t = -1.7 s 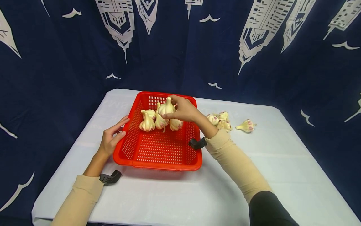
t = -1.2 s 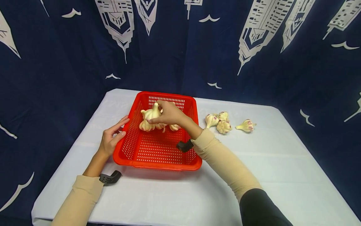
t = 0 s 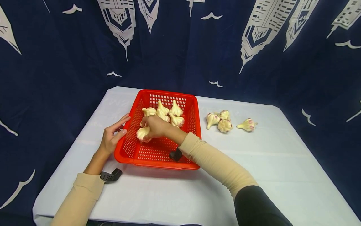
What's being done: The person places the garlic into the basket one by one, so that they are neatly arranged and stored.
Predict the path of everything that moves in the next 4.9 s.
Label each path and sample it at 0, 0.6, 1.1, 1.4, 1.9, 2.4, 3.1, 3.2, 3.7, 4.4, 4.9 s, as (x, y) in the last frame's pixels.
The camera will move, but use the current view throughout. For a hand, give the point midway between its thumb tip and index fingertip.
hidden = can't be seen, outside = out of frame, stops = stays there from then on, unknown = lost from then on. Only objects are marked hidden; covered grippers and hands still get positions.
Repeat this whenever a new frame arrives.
right hand: (147, 134) (149, 130) (149, 124) (153, 119) (159, 117) (169, 114) (183, 111) (185, 111) (195, 112) (215, 116) (226, 120)

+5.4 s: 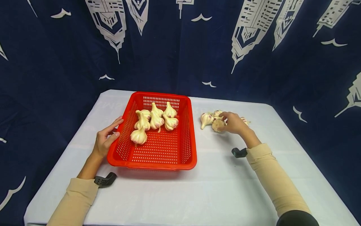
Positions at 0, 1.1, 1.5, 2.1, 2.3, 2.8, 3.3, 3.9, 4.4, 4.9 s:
white garlic bulb: (218, 126) (219, 126) (222, 125) (222, 123) (221, 122) (222, 120) (223, 119) (219, 117) (213, 116) (204, 114)
right hand: (222, 123) (225, 126) (228, 126) (224, 123) (223, 122) (221, 121) (221, 120) (218, 118) (212, 115) (204, 113)

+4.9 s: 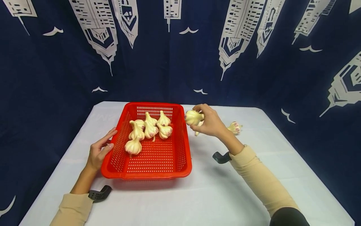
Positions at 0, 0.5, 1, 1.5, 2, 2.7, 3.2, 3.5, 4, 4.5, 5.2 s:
white garlic bulb: (193, 118) (184, 118) (176, 118) (166, 118) (157, 118) (147, 127) (147, 138) (147, 141) stops
right hand: (196, 119) (188, 118) (180, 118) (170, 120) (163, 120) (150, 130) (151, 138) (152, 141) (153, 144) (154, 144) (152, 139)

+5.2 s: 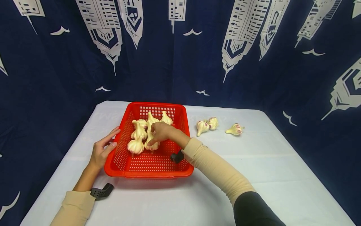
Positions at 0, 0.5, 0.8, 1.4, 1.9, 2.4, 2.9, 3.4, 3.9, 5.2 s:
white garlic bulb: (202, 126) (202, 126) (202, 126) (202, 126) (202, 126) (202, 126) (203, 127) (201, 127) (201, 127) (207, 115)
right hand: (154, 139) (158, 132) (162, 128) (178, 122) (190, 118) (202, 120) (206, 125) (205, 128) (206, 126) (207, 116)

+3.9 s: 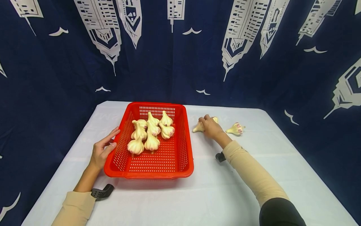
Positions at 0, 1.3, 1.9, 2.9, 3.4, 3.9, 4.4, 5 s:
white garlic bulb: (200, 127) (205, 115) (204, 112) (195, 114) (190, 115) (181, 117) (172, 117) (169, 113)
right hand: (206, 126) (207, 115) (207, 112) (197, 113) (192, 116) (184, 119) (173, 117) (167, 113)

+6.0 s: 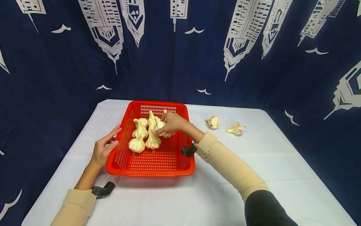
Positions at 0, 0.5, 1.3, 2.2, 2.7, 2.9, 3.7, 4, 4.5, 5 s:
white garlic bulb: (160, 127) (163, 135) (168, 140) stops
right hand: (162, 128) (166, 136) (169, 140) (170, 141) (171, 136) (173, 133) (186, 123) (190, 123) (198, 118) (208, 115)

